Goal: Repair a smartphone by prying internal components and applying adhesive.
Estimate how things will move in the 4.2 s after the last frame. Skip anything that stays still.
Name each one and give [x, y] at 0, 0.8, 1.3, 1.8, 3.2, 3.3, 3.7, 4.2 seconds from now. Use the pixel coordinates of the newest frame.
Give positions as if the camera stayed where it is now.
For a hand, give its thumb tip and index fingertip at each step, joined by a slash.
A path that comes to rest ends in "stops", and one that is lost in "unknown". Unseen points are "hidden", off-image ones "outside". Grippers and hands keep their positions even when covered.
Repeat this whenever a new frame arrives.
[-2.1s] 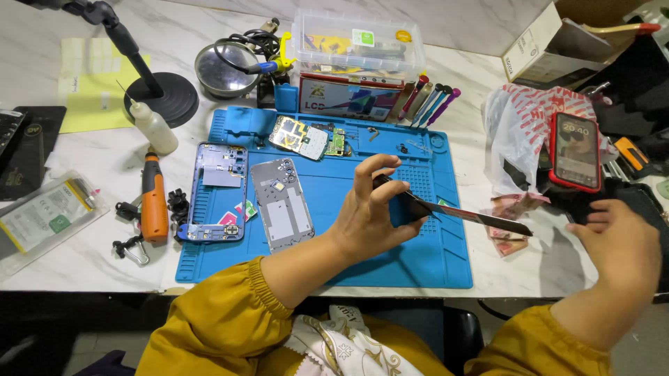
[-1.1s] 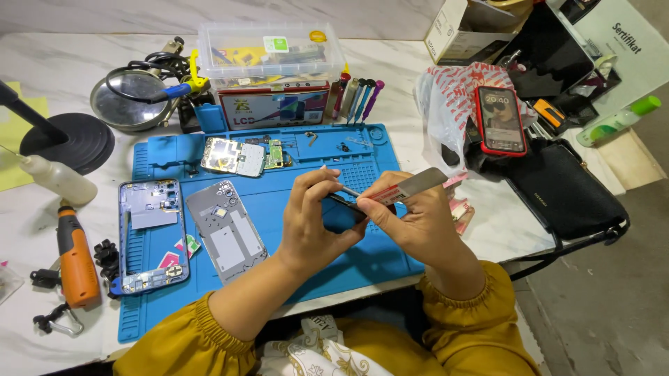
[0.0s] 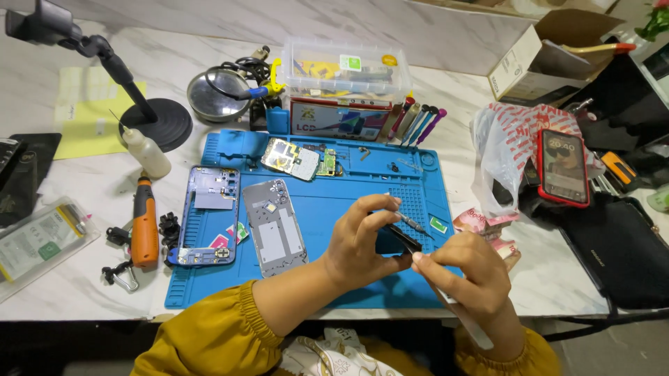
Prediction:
black smartphone screen assembly: [395, 240] [409, 257] [414, 255] [411, 252] [418, 264] [417, 264] [416, 263] [415, 256]
flat metal pry tool: [456, 305] [456, 307] [453, 303] [446, 307] [446, 316] [446, 316] [447, 315] [454, 318]
left hand: [416, 251]/[396, 218] [432, 268]/[414, 237] [433, 269]/[413, 241] [435, 264]/[412, 237] [446, 276]/[423, 247] [445, 276]/[422, 247] [443, 274]/[423, 242] [432, 265]/[421, 239]
right hand: [416, 263]/[416, 256] [434, 284]/[431, 284] [435, 286]/[435, 291] [434, 286]/[429, 288] [445, 304]/[438, 305] [448, 307]/[438, 305] [446, 307]/[435, 302] [440, 290]/[438, 294]

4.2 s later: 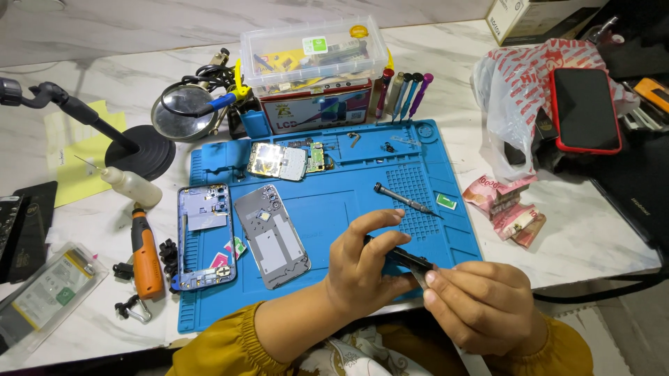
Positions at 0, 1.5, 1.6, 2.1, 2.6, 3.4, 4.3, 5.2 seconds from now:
black smartphone screen assembly: [399, 258] [404, 268] [405, 269] [401, 252] [399, 251] [399, 257] [388, 260] [389, 235]
flat metal pry tool: [450, 324] [504, 279] [504, 277] [499, 265] [490, 254] [503, 277] [482, 256] [476, 293]
left hand: [420, 265]/[404, 238] [425, 283]/[399, 264] [426, 286]/[399, 265] [424, 273]/[396, 245] [422, 266]/[396, 245] [424, 273]/[403, 256] [417, 274]/[399, 259] [410, 252]/[391, 232]
right hand: [431, 292]/[428, 298] [444, 282]/[446, 279] [448, 282]/[449, 279] [446, 264]/[450, 256] [449, 254]/[451, 253] [446, 271]/[447, 266] [436, 264]/[436, 266] [435, 264]/[431, 265]

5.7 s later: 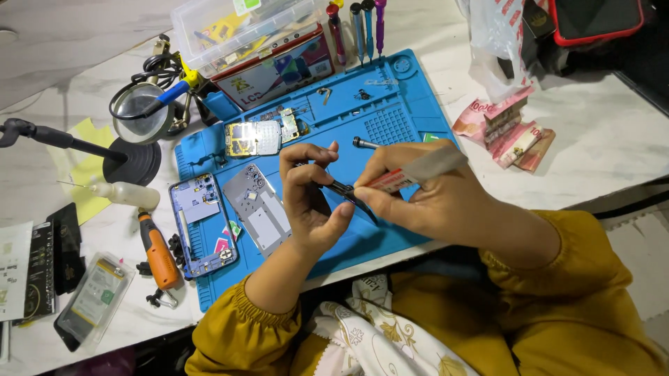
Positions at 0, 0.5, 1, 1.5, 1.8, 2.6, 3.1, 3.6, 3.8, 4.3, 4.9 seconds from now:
black smartphone screen assembly: [341, 193] [340, 192] [340, 193] [339, 199] [342, 207] [350, 223] [344, 222] [342, 221] [344, 221] [348, 221] [341, 230]
flat metal pry tool: [408, 174] [391, 144] [377, 142] [406, 253] [423, 263] [434, 273] [419, 287] [404, 284] [403, 288] [428, 258] [410, 280]
left hand: [352, 204]/[329, 181] [339, 200]/[326, 177] [358, 205]/[335, 180] [369, 199]/[337, 189] [369, 212]/[342, 199] [377, 229]/[356, 212] [381, 230]/[353, 210] [376, 221]/[347, 210] [376, 220]/[348, 209] [372, 221]/[353, 210] [377, 238]/[353, 213]
right hand: [360, 188]/[363, 193] [346, 180]/[356, 185] [346, 180]/[365, 193] [370, 227]/[363, 212] [384, 233]/[378, 225] [389, 258]/[383, 245] [388, 261]/[378, 250] [384, 258]/[374, 251] [382, 262]/[374, 253] [379, 243]/[375, 235] [380, 259]/[375, 254]

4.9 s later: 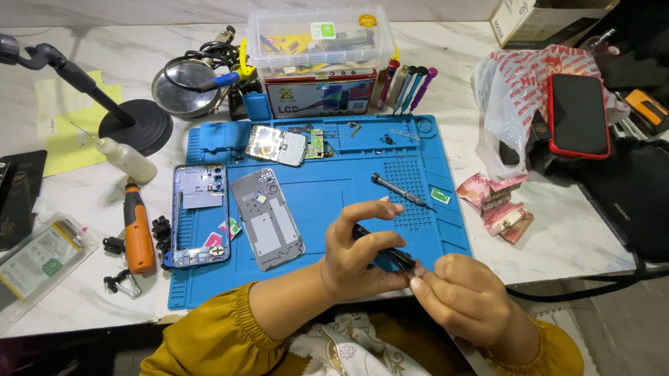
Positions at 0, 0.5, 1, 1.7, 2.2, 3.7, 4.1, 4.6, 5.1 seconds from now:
black smartphone screen assembly: [385, 254] [384, 253] [380, 228] [378, 239] [382, 251] [391, 264] [395, 264] [400, 263] [399, 260]
flat metal pry tool: [444, 313] [432, 319] [462, 280] [466, 285] [457, 309] [436, 321] [438, 322] [438, 319] [439, 316]
left hand: [418, 268]/[400, 241] [417, 266]/[401, 244] [411, 240]/[384, 204] [412, 247]/[362, 203] [416, 273]/[380, 231] [425, 279]/[390, 246] [426, 279]/[389, 250] [427, 282]/[394, 251] [427, 277]/[391, 246]
right hand: [416, 289]/[414, 283] [420, 303]/[407, 292] [420, 257]/[419, 248] [418, 259]/[430, 258] [411, 270]/[418, 270] [430, 329]/[415, 312] [416, 316]/[418, 320] [424, 313]/[430, 324] [424, 302]/[431, 310]

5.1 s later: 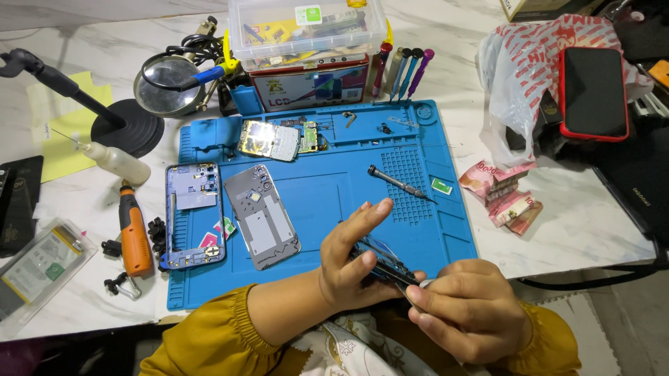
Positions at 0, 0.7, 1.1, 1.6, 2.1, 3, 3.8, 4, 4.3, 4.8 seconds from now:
black smartphone screen assembly: [385, 268] [375, 265] [374, 267] [371, 263] [378, 250] [375, 265] [380, 263] [378, 259] [375, 263] [384, 260]
flat metal pry tool: [431, 326] [426, 320] [416, 329] [438, 328] [452, 313] [423, 328] [450, 320] stops
left hand: [418, 283]/[372, 257] [412, 282]/[374, 260] [414, 279]/[367, 256] [411, 290]/[363, 241] [413, 268]/[371, 212] [414, 288]/[373, 228] [410, 280]/[377, 227] [410, 273]/[374, 223] [406, 289]/[377, 224] [412, 278]/[382, 227]
right hand: [416, 309]/[421, 320] [416, 317]/[406, 309] [391, 311]/[394, 321] [405, 294]/[410, 297] [416, 285]/[430, 291] [416, 331]/[409, 317] [424, 297]/[434, 302] [419, 296]/[431, 302] [408, 300]/[417, 303] [431, 297]/[445, 304]

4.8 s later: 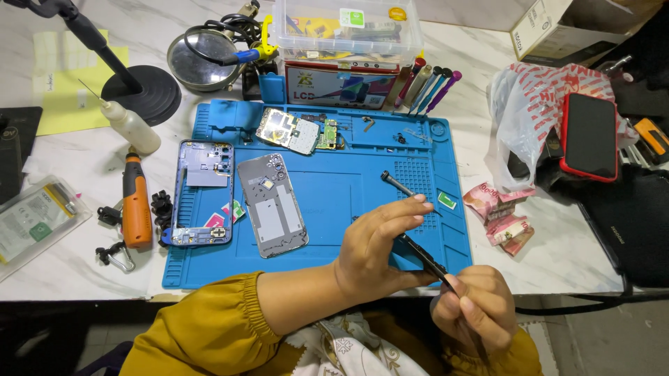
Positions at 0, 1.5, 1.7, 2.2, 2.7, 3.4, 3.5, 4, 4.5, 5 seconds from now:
black smartphone screen assembly: [416, 255] [399, 202] [403, 213] [400, 213] [403, 222] [412, 236] [412, 236] [412, 240] [413, 249] [413, 249]
flat metal pry tool: [466, 317] [488, 264] [479, 248] [451, 270] [468, 277] [510, 317] [506, 311] [459, 320] [501, 295] [463, 322]
left hand: [441, 275]/[420, 223] [424, 233]/[384, 163] [408, 207]/[399, 167] [426, 229]/[408, 179] [435, 240]/[413, 200] [442, 257]/[420, 214] [441, 257]/[418, 214] [433, 252]/[415, 223] [442, 268]/[418, 232] [434, 263]/[418, 229]
right hand: [451, 296]/[468, 302] [464, 249]/[471, 245] [439, 230]/[449, 229] [429, 236]/[426, 237] [435, 255]/[436, 251] [488, 299]/[500, 295] [482, 289]/[491, 286] [435, 293]/[442, 296] [464, 283]/[465, 269] [436, 300]/[447, 301]

